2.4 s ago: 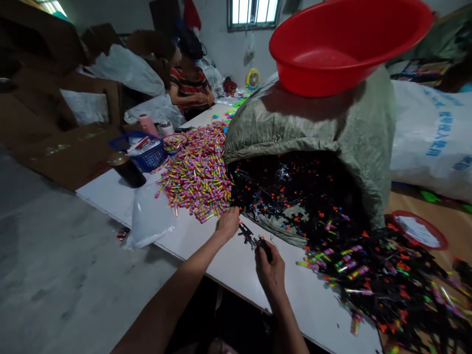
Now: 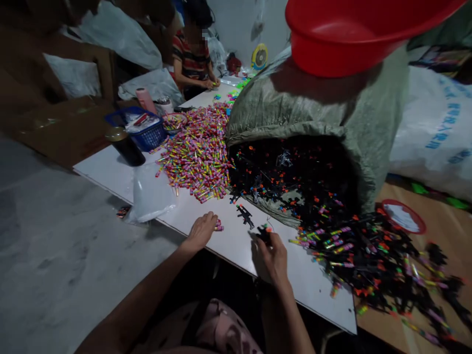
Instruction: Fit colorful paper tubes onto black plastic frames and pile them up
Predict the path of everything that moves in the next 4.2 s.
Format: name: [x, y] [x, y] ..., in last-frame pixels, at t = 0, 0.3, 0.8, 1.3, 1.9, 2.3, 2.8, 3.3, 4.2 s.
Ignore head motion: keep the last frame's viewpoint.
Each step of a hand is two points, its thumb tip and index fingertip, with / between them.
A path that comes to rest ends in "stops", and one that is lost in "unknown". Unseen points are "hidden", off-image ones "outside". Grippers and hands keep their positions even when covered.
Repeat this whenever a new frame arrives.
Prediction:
handful of colorful paper tubes: [218, 225] [244, 221] [255, 229] [262, 253] [259, 233] [239, 215] [255, 229] [262, 237] [260, 221]
bunch of black plastic frames: [263, 234] [281, 229] [289, 246] [292, 246] hidden hidden hidden hidden hidden
bunch of black plastic frames: hidden hidden hidden hidden [291, 210] [262, 215] [273, 210] [309, 229] [294, 233]
left hand: [211, 223]/[217, 221] [249, 222]/[250, 224] [269, 233]/[266, 227] [259, 249]/[270, 243] [270, 234]/[264, 229] [251, 216]/[245, 215] [267, 229]/[261, 230] [275, 233]/[270, 234] [270, 224]/[267, 221]
right hand: [260, 238]/[262, 238] [269, 231]/[268, 232] [273, 236]/[273, 235] [272, 239]/[270, 240] [295, 209]/[293, 202] [266, 209]/[263, 201] [275, 203]/[278, 200] [313, 215]/[307, 218] [275, 228]/[277, 227]

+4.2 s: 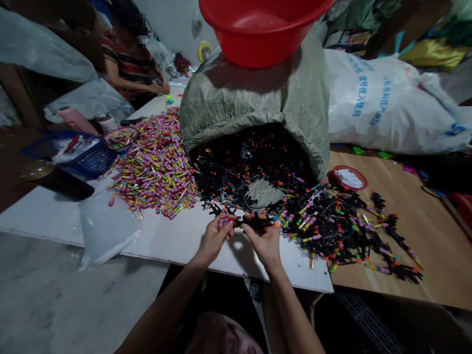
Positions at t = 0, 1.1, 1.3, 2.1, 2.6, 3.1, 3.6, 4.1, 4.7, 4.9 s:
handful of colorful paper tubes: [226, 222] [229, 242] [220, 232] [213, 218] [215, 227] [217, 237] [212, 230] [225, 238] [228, 246] [225, 255]
bunch of black plastic frames: [257, 223] [273, 224] hidden hidden hidden hidden hidden hidden hidden hidden
bunch of black plastic frames: hidden hidden hidden [236, 213] [233, 219] [231, 227] [235, 232] [250, 239] [254, 243] [252, 245]
left hand: [234, 222]/[233, 220] [236, 240]/[236, 231] [231, 230]/[229, 227] [221, 214]/[220, 222] unknown
right hand: [239, 225]/[242, 223] [262, 225]/[264, 229] [260, 207]/[264, 199] [241, 213]/[236, 205] unknown

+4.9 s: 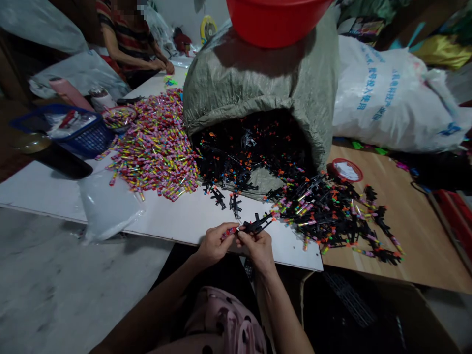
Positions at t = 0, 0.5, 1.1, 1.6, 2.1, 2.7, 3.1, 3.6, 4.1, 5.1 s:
handful of colorful paper tubes: [229, 233] [229, 227] [230, 221] [225, 212] [225, 210] [229, 219] hidden hidden hidden hidden
bunch of black plastic frames: hidden hidden hidden [248, 203] [252, 216] [257, 219] [289, 207] hidden hidden hidden
thin sack thread: hidden hidden hidden hidden hidden hidden hidden hidden [229, 183] [205, 203]
left hand: [234, 236]/[240, 226] [231, 239]/[241, 226] [235, 225]/[234, 212] [231, 208]/[229, 208] [229, 208]/[231, 207] [232, 220]/[236, 215] [230, 218]/[232, 204] [227, 195]/[232, 196] [211, 185]/[211, 190] [189, 211]/[187, 216]
right hand: [238, 231]/[237, 231] [236, 229]/[236, 230] [252, 185]/[246, 182] [244, 206]/[243, 196] [234, 212]/[239, 212] [239, 217]/[241, 221] [270, 207]/[268, 208] [251, 188]/[248, 181] [253, 191]/[245, 184] [223, 195]/[224, 198]

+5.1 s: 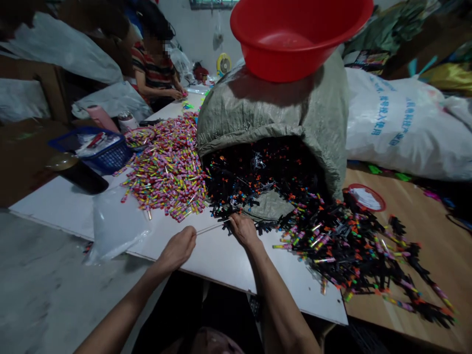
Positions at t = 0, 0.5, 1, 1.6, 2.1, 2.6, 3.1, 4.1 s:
red-handled scissors: [94, 141] [94, 141] [94, 141] [94, 141] [86, 124] [74, 102] [248, 243] [265, 265]
thin sack thread: [211, 228] [179, 271] [173, 277] [175, 245] [190, 248] [205, 250] [221, 237] [243, 219]
left hand: [193, 237]/[191, 242] [130, 310]/[114, 326] [117, 334]/[113, 340] [96, 265]/[108, 278] [105, 143]/[104, 140] [105, 112]/[106, 119] [235, 268]/[243, 261] [227, 222]/[227, 228]
right hand: [230, 219]/[230, 223] [228, 220]/[230, 223] [226, 222]/[227, 225] [228, 223]/[236, 231] unknown

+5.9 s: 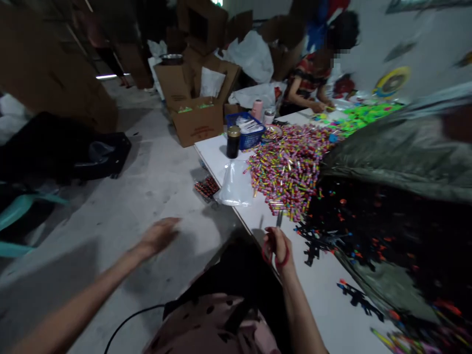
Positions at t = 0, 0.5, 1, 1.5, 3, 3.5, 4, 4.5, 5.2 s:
red-handled scissors: [276, 243] [264, 198] hidden hidden [265, 130] stops
handful of colorful paper tubes: hidden hidden hidden hidden [313, 222] [319, 272] [340, 284] [341, 289] [343, 296]
bunch of black plastic frames: hidden hidden hidden hidden [376, 269] [370, 275] [362, 296] [380, 306] [403, 327]
left hand: [184, 237]/[186, 225] [254, 205]/[260, 198] unknown
right hand: [276, 225]/[266, 230] [259, 200]/[254, 197] [266, 238]/[260, 236] [266, 238]/[260, 235] [378, 270]/[370, 257] [381, 273]/[368, 263] [364, 294]/[354, 280] [358, 293]/[352, 302] [368, 305]/[361, 308]

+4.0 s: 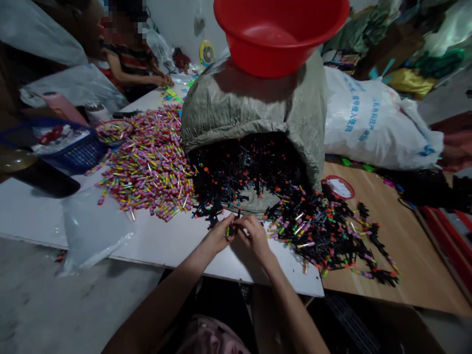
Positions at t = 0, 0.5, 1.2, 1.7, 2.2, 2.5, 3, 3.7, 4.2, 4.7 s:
handful of colorful paper tubes: [229, 231] [228, 236] [227, 244] [218, 241] [218, 225] [214, 234] [215, 240] [206, 238] [213, 240] [218, 242]
bunch of black plastic frames: [240, 226] [244, 227] [255, 230] hidden hidden hidden hidden hidden hidden hidden
bunch of black plastic frames: hidden hidden hidden hidden [245, 219] [239, 232] [247, 235] [288, 230] hidden hidden
bunch of black plastic frames: hidden hidden hidden hidden hidden hidden hidden hidden [245, 222] [243, 243]
right hand: [241, 224]/[234, 220] [231, 233]/[235, 239] [236, 237]/[239, 239] [255, 202]/[255, 195] [249, 223]/[247, 216] [227, 234]/[228, 234] [227, 239]/[228, 247] [258, 229]/[257, 223] [251, 230]/[244, 219] [228, 242]/[229, 243]

